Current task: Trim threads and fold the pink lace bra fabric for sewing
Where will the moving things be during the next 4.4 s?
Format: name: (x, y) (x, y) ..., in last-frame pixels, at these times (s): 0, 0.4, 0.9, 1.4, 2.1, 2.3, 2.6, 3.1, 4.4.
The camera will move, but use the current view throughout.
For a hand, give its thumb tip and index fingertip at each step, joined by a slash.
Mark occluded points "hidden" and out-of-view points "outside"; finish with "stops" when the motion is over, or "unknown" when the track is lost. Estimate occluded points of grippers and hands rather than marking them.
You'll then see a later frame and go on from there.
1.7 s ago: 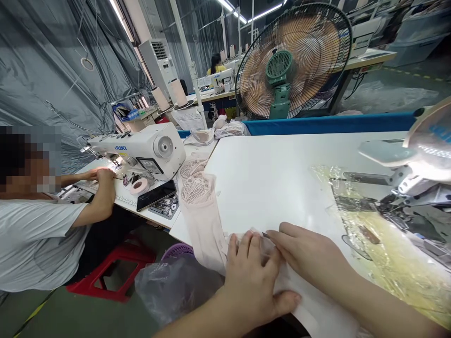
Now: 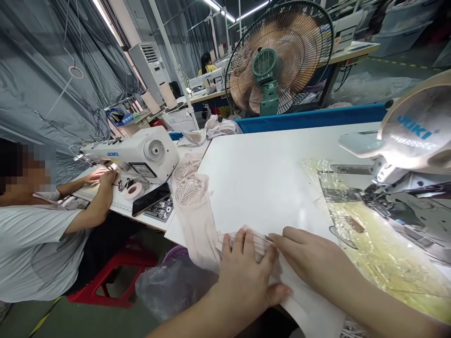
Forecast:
pink lace bra fabric: (317, 315) (317, 313) (316, 310) (320, 315) (319, 315) (319, 315) (319, 317) (330, 321) (330, 325)
small metal razor blade: (269, 238) (276, 243) (310, 261) (312, 261) (311, 263) (312, 263) (311, 262) (306, 256) (296, 254)
left hand: (290, 290)/(275, 241) (290, 290)/(276, 244) (295, 308)/(276, 251) (306, 324)/(272, 266) outside/(274, 265) outside/(277, 271) outside/(276, 279) (331, 326)/(296, 260) outside/(306, 262)
right hand: (286, 244)/(272, 244) (297, 250)/(287, 256) (315, 266)/(309, 273) (316, 270)/(310, 274) (318, 269)/(309, 273) (317, 269)/(308, 270) (317, 268)/(307, 270) (311, 260)/(313, 274) (324, 270)/(317, 280)

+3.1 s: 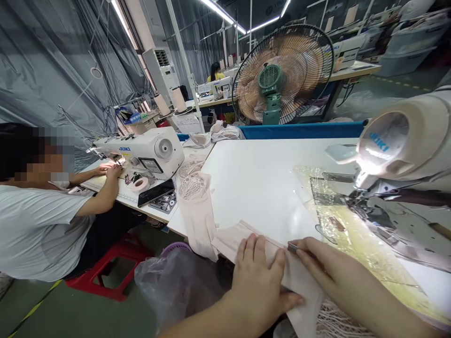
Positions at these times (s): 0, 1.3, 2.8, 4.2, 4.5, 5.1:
pink lace bra fabric: (307, 299) (307, 303) (309, 302) (294, 290) (283, 279) (297, 290)
small metal razor blade: (292, 246) (284, 246) (288, 248) (296, 262) (282, 251) (290, 245)
left hand: (308, 305)/(284, 250) (307, 315)/(293, 253) (305, 316)/(292, 254) (288, 301)/(275, 248) (277, 273)/(265, 245) (303, 304)/(284, 253)
right hand: (296, 248)/(297, 261) (307, 260)/(300, 267) (307, 258)/(300, 266) (303, 264)/(298, 275) (289, 253)/(281, 260) (299, 250)/(289, 253)

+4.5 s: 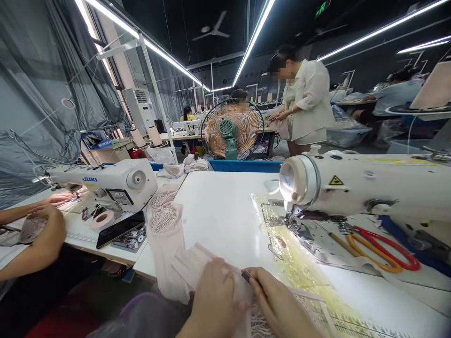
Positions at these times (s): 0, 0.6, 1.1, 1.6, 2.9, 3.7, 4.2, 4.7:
pink lace bra fabric: (249, 308) (261, 316) (258, 317) (259, 318) (259, 317) (261, 318) (261, 319) (259, 336)
small metal razor blade: (246, 276) (251, 269) (235, 266) (236, 268) (236, 268) (245, 273) (260, 274) (259, 291)
left hand: (246, 303)/(233, 274) (269, 332)/(249, 278) (272, 335)/(249, 275) (270, 337)/(250, 276) (270, 337)/(251, 277) (271, 337)/(251, 278) (265, 331)/(249, 279) (255, 312)/(250, 286)
right hand: (251, 276)/(246, 286) (258, 272)/(252, 277) (243, 268)/(236, 272) (248, 271)/(241, 278) (248, 273)/(242, 280) (258, 276)/(249, 278) (265, 277)/(270, 292) (262, 292)/(268, 311)

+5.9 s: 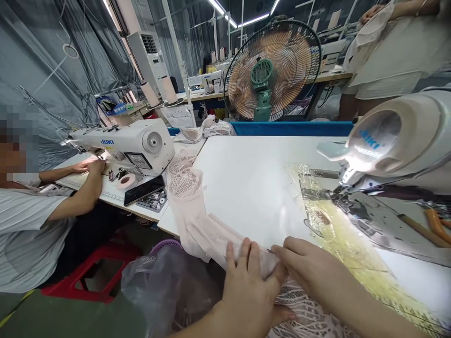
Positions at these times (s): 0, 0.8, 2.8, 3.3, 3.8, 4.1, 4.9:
pink lace bra fabric: (288, 297) (279, 282) (288, 272) (296, 282) (289, 282) stops
small metal razor blade: (271, 251) (289, 258) hidden (317, 265) (293, 245) (291, 245) (290, 244)
left hand: (300, 319)/(287, 258) (276, 295)/(282, 256) (316, 307)/(300, 256) (318, 318)/(305, 260) (320, 326)/(304, 259) (324, 331)/(306, 261) (322, 332)/(303, 266)
right hand: (287, 258)/(276, 260) (297, 260)/(292, 271) unknown

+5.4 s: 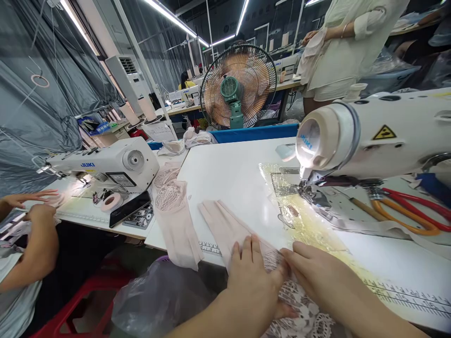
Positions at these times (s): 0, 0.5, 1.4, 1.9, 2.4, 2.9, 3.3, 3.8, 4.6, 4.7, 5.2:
pink lace bra fabric: (272, 277) (273, 277) (268, 274) (263, 276) (263, 270) (266, 265) (265, 265) (266, 266) (265, 267) (261, 265) (246, 244)
small metal razor blade: (280, 252) (281, 254) (300, 253) (283, 251) (264, 240) (281, 247) (263, 239) (285, 247) (315, 253) (309, 249) (308, 247)
left hand: (303, 320)/(287, 257) (300, 322)/(286, 259) (292, 312)/(280, 254) (294, 294)/(269, 249) (302, 312)/(279, 251) (299, 313)/(280, 253) (299, 309)/(280, 253) (302, 314)/(282, 254) (296, 306)/(283, 256) (294, 299)/(280, 255) (302, 285)/(304, 259)
right hand: (293, 260)/(289, 269) (293, 258)/(284, 259) (304, 258)/(313, 276) (290, 254)/(286, 262) (277, 246)/(265, 243) (298, 255)/(287, 259) (277, 248)/(268, 248) (301, 256)/(291, 258) (323, 255)/(315, 263) (320, 253)/(317, 263) (313, 253)/(314, 253)

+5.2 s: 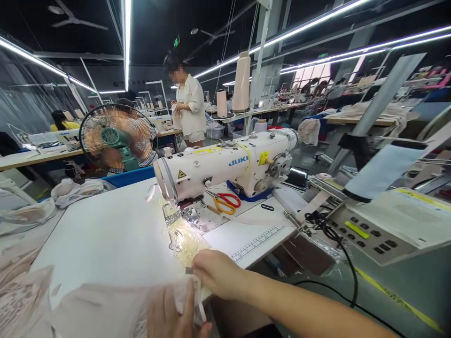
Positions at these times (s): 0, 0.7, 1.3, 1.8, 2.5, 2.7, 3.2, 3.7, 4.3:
pink lace bra fabric: (144, 310) (153, 337) (151, 333) stops
small metal razor blade: (190, 270) (182, 285) (191, 280) (203, 278) (204, 279) (206, 277) (208, 277) (208, 276) hidden
left hand: (200, 311)/(192, 282) (219, 336)/(194, 284) (219, 333)/(194, 286) (216, 336)/(195, 286) (213, 334)/(195, 287) (214, 333)/(195, 287) (214, 334)/(196, 287) (213, 337)/(196, 286) outside/(196, 289)
right hand: (193, 274)/(194, 272) (191, 283)/(186, 287) (200, 278)/(196, 285) (210, 275)/(209, 286) (212, 274)/(209, 285) (212, 273)/(210, 283) (214, 272)/(211, 282) (213, 272)/(210, 281) (203, 279)/(205, 293)

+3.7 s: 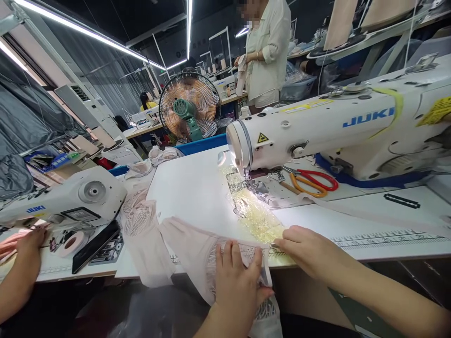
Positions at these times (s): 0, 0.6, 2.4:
left hand: (275, 294)/(259, 249) (276, 303)/(260, 251) (278, 319)/(261, 263)
right hand: (283, 245)/(277, 251) (268, 246)/(270, 258) unknown

